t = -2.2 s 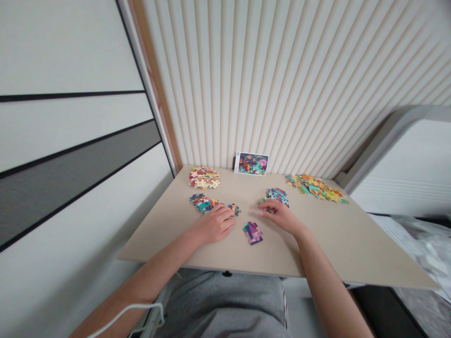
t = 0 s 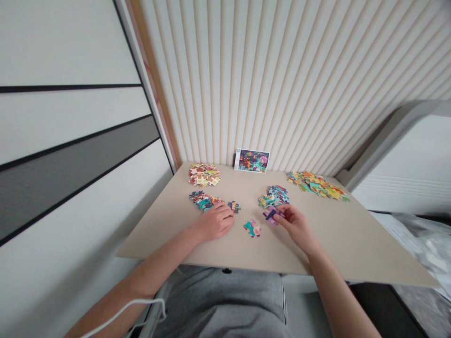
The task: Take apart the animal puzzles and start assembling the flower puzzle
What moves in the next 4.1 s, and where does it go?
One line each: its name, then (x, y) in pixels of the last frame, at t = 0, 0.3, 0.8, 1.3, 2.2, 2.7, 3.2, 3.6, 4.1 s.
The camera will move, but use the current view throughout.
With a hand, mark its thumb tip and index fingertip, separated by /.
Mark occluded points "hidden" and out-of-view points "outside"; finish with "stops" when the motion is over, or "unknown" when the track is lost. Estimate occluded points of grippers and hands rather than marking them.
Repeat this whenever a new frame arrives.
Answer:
purple puzzle piece with ring spots: (272, 215) (280, 208) (277, 208) (277, 208) (277, 208) (262, 210) (258, 208) (251, 202) hidden
pink and violet puzzle piece: (274, 220) (287, 213) (285, 218) (285, 218) (285, 218) (271, 222) (269, 218) (262, 212) (268, 208)
teal and pink puzzle piece: (252, 228) (252, 228) (244, 229) (223, 217) hidden hidden hidden hidden hidden
pile of teal and pink puzzle pieces: (206, 201) (206, 201) (213, 209) (216, 211) (215, 203) (207, 202) stops
pile of dark blue floral puzzle pieces: (275, 196) (275, 196) (275, 196) (275, 196) (272, 202) (264, 199) (260, 194) stops
left hand: (232, 225)/(233, 225) (232, 225)/(232, 225) (207, 195)/(209, 190) (208, 199)/(208, 194) (215, 200)/(218, 191) (254, 215)/(260, 204) (252, 215)/(258, 197) (253, 215)/(255, 195) (249, 210)/(252, 194)
right hand: (276, 216)/(276, 211) (276, 211)/(275, 205) (249, 235)/(244, 224) (229, 212)/(227, 206) (276, 195)/(277, 187) (265, 197)/(263, 188) (266, 208)/(261, 189) (259, 211)/(255, 192) (268, 208)/(263, 193)

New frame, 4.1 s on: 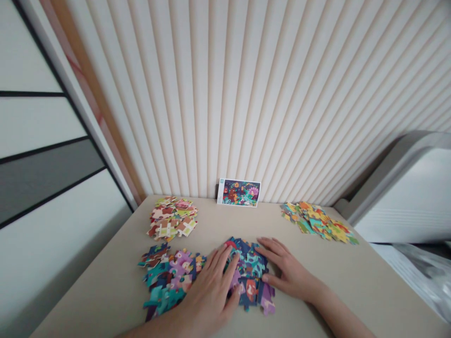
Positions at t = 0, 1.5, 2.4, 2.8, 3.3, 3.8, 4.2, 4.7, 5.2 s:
navy puzzle piece with purple pattern: hidden hidden hidden (277, 256) (273, 241) (274, 241) (265, 256) (273, 254) (267, 260)
light blue leaf puzzle piece: (255, 262) (255, 262) (266, 255) (264, 262) (264, 262) (264, 262) hidden hidden hidden
left hand: (237, 286)/(241, 256) (228, 281)/(241, 257) (245, 304)/(250, 283) (245, 303)/(251, 283) (245, 302)/(252, 282) (245, 302)/(252, 283) (245, 302)/(252, 282) (239, 291)/(246, 270) (245, 304)/(246, 295)
right hand: (265, 279)/(257, 249) (265, 262)/(264, 258) (274, 251)/(273, 257) (277, 242)/(276, 243) (282, 239)/(279, 233) (283, 239)/(278, 234) (268, 261)/(263, 249) (272, 253)/(270, 246) (264, 264)/(257, 252)

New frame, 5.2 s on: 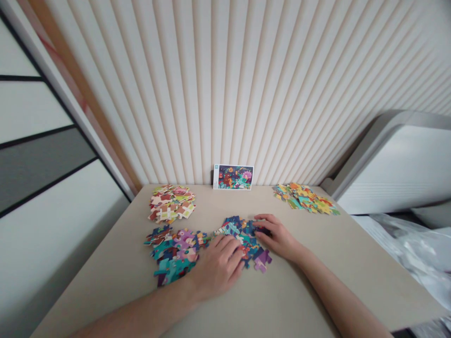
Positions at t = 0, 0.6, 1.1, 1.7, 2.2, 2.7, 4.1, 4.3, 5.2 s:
left hand: (243, 265)/(244, 258) (252, 297)/(255, 286) (249, 301)/(250, 291) (255, 310)/(256, 303) (254, 312)/(253, 307) (254, 308)/(254, 302) (241, 268)/(234, 244) stops
right hand: (259, 234)/(252, 225) (257, 239)/(251, 231) (227, 259)/(217, 247) (232, 262)/(222, 243) (239, 254)/(230, 244) (240, 249)/(235, 245) (251, 231)/(250, 234) (247, 236)/(241, 226) (238, 230)/(234, 216)

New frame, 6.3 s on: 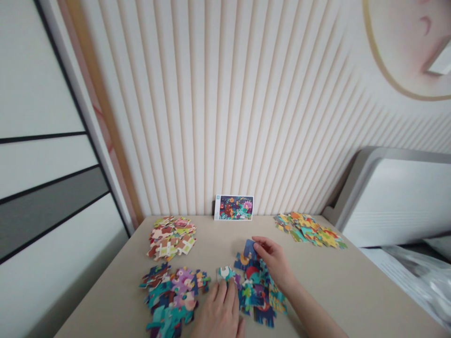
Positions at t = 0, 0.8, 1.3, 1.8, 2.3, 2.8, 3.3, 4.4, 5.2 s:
purple puzzle piece with ring spots: (229, 304) (229, 304) (229, 304) (229, 304) (229, 304) (226, 304) (224, 307) (224, 311) outside
dark blue corner puzzle piece: (250, 250) (216, 248) stops
teal and yellow puzzle piece: (278, 300) (278, 300) (278, 300) (278, 300) (278, 300) (278, 300) (277, 297) outside outside
left hand: (243, 319)/(237, 286) (244, 317)/(238, 286) (241, 317)/(238, 283) (211, 297)/(217, 273) (220, 292)/(225, 275) (222, 313)/(230, 293) (219, 313)/(230, 297) (225, 319)/(229, 301) outside/(220, 326)
right hand: (254, 244)/(251, 240) (220, 242)/(218, 238) (281, 249)/(277, 248) (283, 259)/(278, 254) (280, 270)/(275, 256) (280, 271)/(274, 257) (280, 301)/(277, 281) outside/(294, 325) outside

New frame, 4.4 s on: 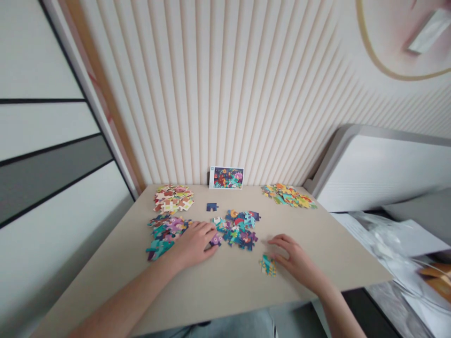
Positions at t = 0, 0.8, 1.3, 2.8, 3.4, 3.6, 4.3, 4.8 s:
purple puzzle piece with ring spots: (216, 239) (209, 252) (208, 251) (209, 251) (210, 251) (208, 252) (223, 226) (221, 225)
light blue leaf puzzle piece: (249, 220) (249, 220) (249, 220) (254, 218) (255, 217) (253, 218) (252, 217) (239, 232)
left hand: (216, 245)/(219, 236) (206, 259)/(213, 248) (204, 261)/(211, 248) (205, 260)/(211, 249) (205, 260)/(211, 249) (205, 260)/(210, 247) (224, 235)/(230, 220) (236, 245)/(237, 225)
right hand: (270, 259)/(264, 247) (272, 275)/(263, 266) (273, 271)/(265, 264) (259, 218)/(256, 215) (263, 215)/(258, 213) (259, 218)/(259, 217) (258, 222)/(258, 221) (244, 239)/(250, 237)

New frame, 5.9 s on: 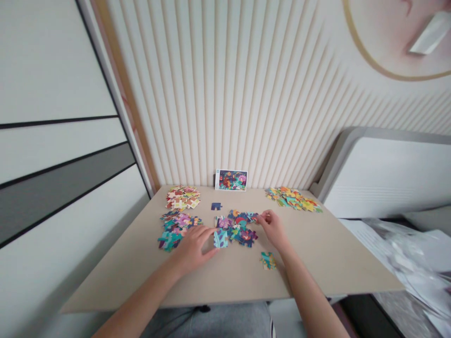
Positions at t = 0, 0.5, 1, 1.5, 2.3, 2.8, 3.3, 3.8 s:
navy puzzle piece with purple pattern: (254, 218) (259, 220) (261, 217) (262, 211) (255, 214) (254, 219) hidden hidden
light blue leaf puzzle piece: (221, 238) (216, 253) stops
left hand: (217, 247)/(220, 232) (218, 262)/(223, 245) (220, 244)/(225, 232) (224, 231)/(227, 218) (219, 227)/(223, 217) (217, 220)/(222, 217) (218, 221)/(222, 221) (219, 223)/(224, 221)
right hand: (258, 217)/(261, 220) (257, 225)/(256, 219) (260, 220)/(260, 213) (261, 215)/(262, 207) (254, 220)/(254, 210) (252, 225)/(251, 215) (242, 240)/(239, 227) (249, 230)/(247, 223)

